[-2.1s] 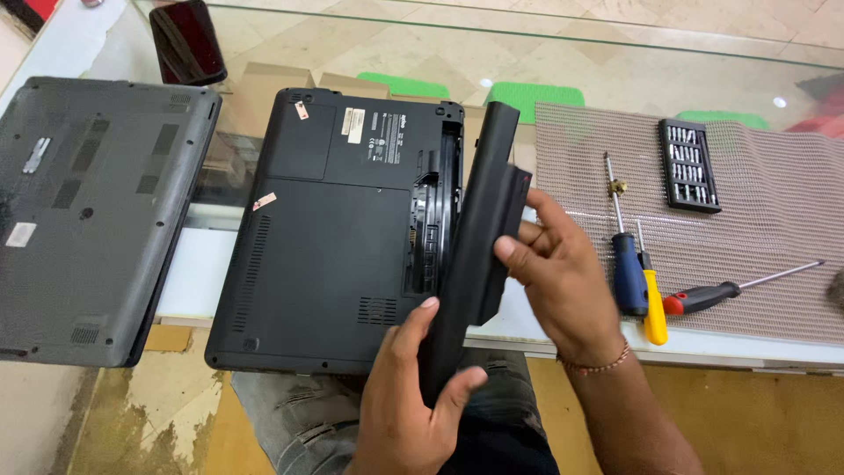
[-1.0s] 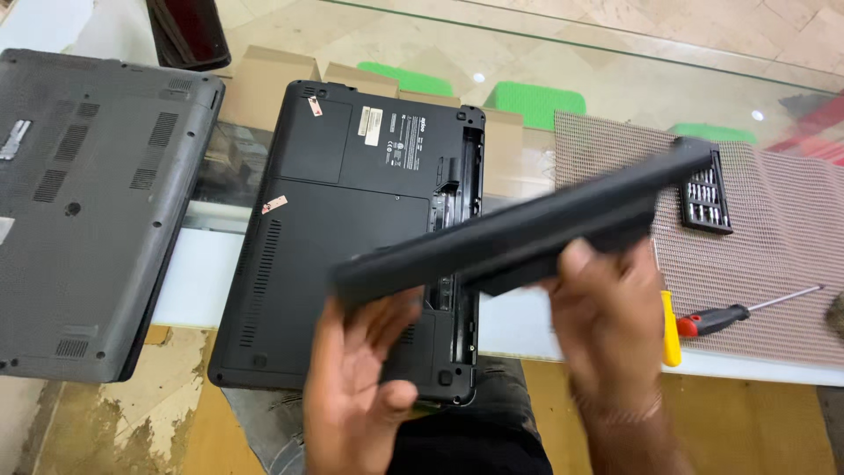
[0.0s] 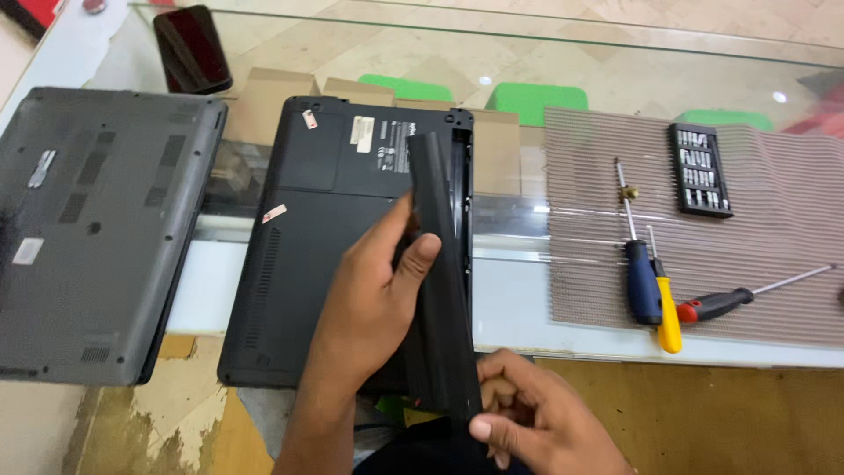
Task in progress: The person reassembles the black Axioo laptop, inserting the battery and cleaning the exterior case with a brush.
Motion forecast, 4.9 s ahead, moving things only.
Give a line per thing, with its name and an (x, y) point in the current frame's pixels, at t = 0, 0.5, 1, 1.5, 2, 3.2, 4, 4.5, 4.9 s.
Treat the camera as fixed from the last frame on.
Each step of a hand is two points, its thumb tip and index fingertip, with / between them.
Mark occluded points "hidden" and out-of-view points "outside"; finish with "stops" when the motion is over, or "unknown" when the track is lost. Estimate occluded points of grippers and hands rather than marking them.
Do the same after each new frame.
black laptop battery: (442, 277) (470, 239) (462, 238) (460, 239) (460, 246) stops
left hand: (434, 237)/(434, 181) (422, 275)/(420, 235) (429, 277)/(426, 244) (415, 276)/(424, 248) (462, 368)/(458, 329) (466, 351)/(458, 328) (456, 391)/(479, 319) (458, 390)/(483, 321) (461, 403)/(478, 319)
right hand: (469, 420)/(467, 397) (479, 325)/(483, 316) (469, 320)/(470, 310) (483, 294)/(479, 250) (443, 150)/(476, 155) (440, 160)/(465, 141) (448, 130)/(479, 108) (447, 125)/(472, 142) (483, 116)/(474, 135)

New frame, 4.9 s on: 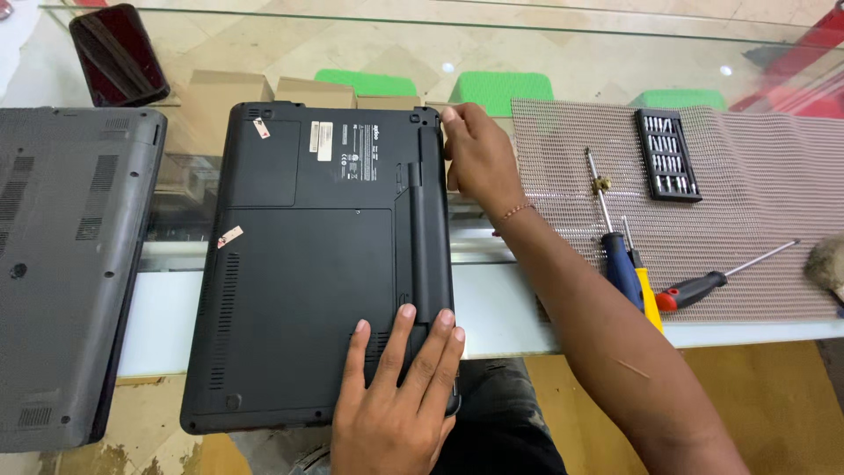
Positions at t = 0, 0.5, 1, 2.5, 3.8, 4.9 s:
black laptop battery: (430, 248) (432, 246) (429, 245) (426, 266) (414, 231) (418, 237)
left hand: (451, 413)/(462, 329) (456, 411)/(461, 331) (457, 383)/(465, 333) (454, 374)/(461, 357) (446, 377)/(458, 359) (453, 390)/(462, 374)
right hand: (449, 110)/(441, 130) (406, 50)/(410, 98) (376, 82)/(397, 115) (397, 155)/(407, 165) (444, 323)/(408, 323) (449, 262)/(445, 239)

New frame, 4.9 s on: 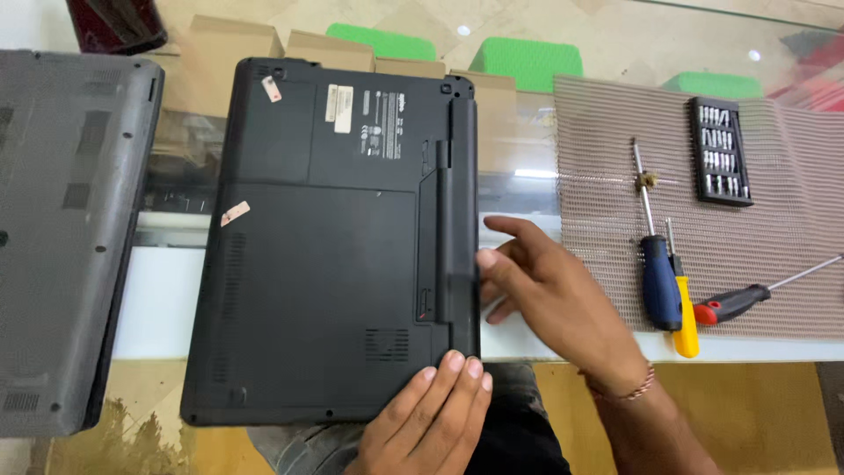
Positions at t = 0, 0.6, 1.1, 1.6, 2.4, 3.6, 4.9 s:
black laptop battery: (458, 228) (465, 219) (472, 218) (467, 217) (470, 219) (461, 215) (436, 208)
black Axioo laptop: (340, 228) (346, 225) (350, 225) (345, 222) (343, 231) (329, 219) (318, 226)
left hand: (484, 398)/(494, 380) (483, 402)/(502, 382) (484, 386)/(500, 373) (415, 301)/(423, 292) (387, 326)/(429, 293) (407, 286)/(417, 281) (481, 318)/(441, 239)
right hand: (484, 255)/(477, 227) (449, 323)/(438, 315) (469, 324)/(453, 316) (457, 320)/(465, 335) (461, 329)/(450, 320) (480, 287)/(525, 321) (490, 245)/(456, 215)

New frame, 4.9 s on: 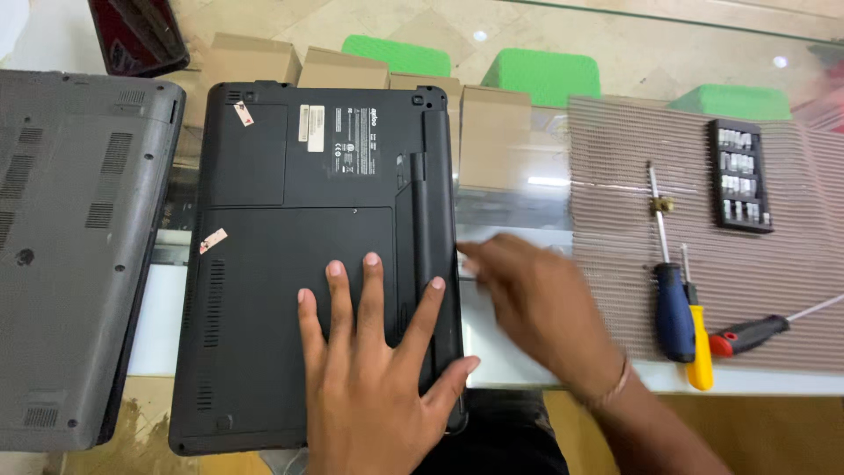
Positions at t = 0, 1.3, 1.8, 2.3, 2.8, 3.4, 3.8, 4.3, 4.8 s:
left hand: (479, 357)/(439, 278) (474, 368)/(428, 298) (378, 144)/(378, 94) (395, 175)/(386, 105) (392, 176)/(374, 122) (393, 170)/(372, 127) (389, 173)/(369, 121) (394, 173)/(381, 111) (391, 181)/(392, 102)
right hand: (491, 278)/(457, 246) (423, 38)/(390, 48) (423, 43)/(394, 43) (396, 53)/(375, 62) (400, 63)/(376, 67) (404, 62)/(376, 64) (403, 65)/(375, 65) (403, 66)/(375, 65) (392, 58)/(376, 65)

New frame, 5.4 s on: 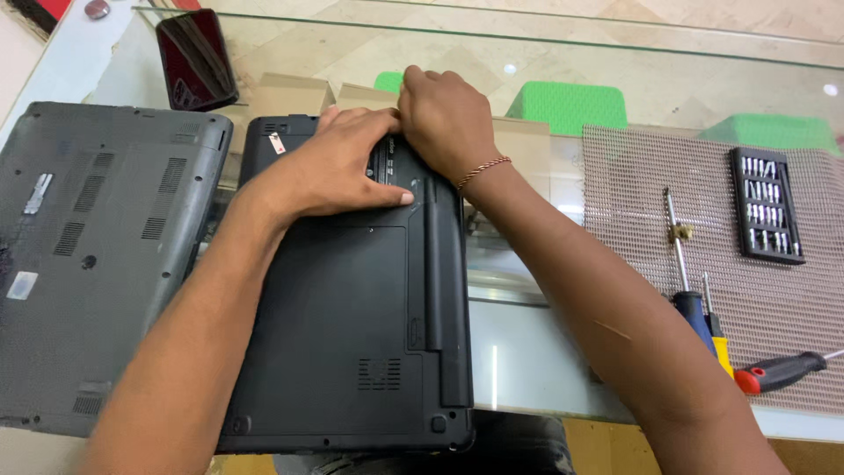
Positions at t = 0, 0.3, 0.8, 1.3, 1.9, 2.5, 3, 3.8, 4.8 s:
left hand: (410, 199)/(412, 136) (412, 193)/(407, 129) (410, 194)/(388, 160) (409, 206)/(415, 128) (413, 212)/(412, 132) (409, 203)/(408, 127) (387, 207)/(402, 157) (523, 404)/(478, 308) (507, 375)/(477, 308)
right hand: (408, 92)/(419, 104) (413, 77)/(427, 97) (412, 82)/(426, 100) (412, 86)/(421, 102) (427, 152)/(460, 129) (441, 151)/(460, 117) (419, 148)/(439, 102) (385, 114)/(398, 128) (417, 198)/(390, 120)

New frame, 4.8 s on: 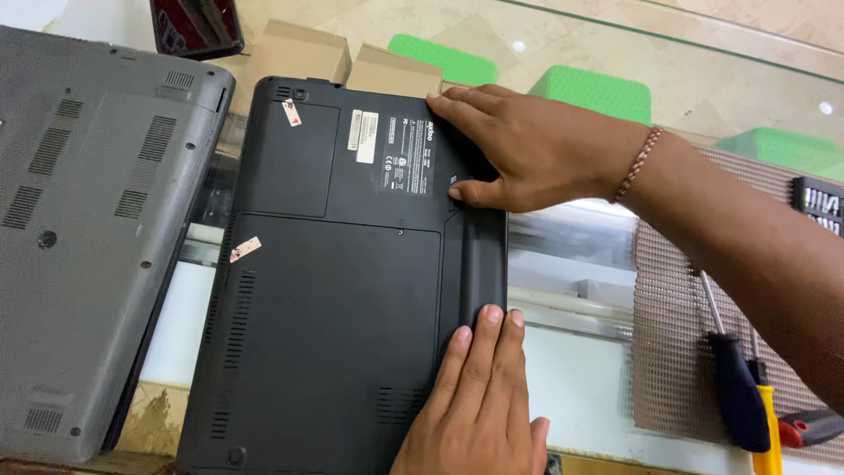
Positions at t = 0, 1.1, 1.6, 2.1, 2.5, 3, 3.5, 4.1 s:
left hand: (545, 411)/(517, 332) (526, 405)/(522, 338) (524, 395)/(522, 344) (524, 400)/(521, 346) (525, 397)/(524, 349) (518, 401)/(526, 346) stops
right hand: (454, 195)/(430, 96) (458, 184)/(433, 107) (456, 194)/(434, 121) (448, 160)/(435, 120) (456, 196)/(431, 109) (454, 200)/(431, 115) (454, 182)/(431, 115) (456, 199)/(434, 114)

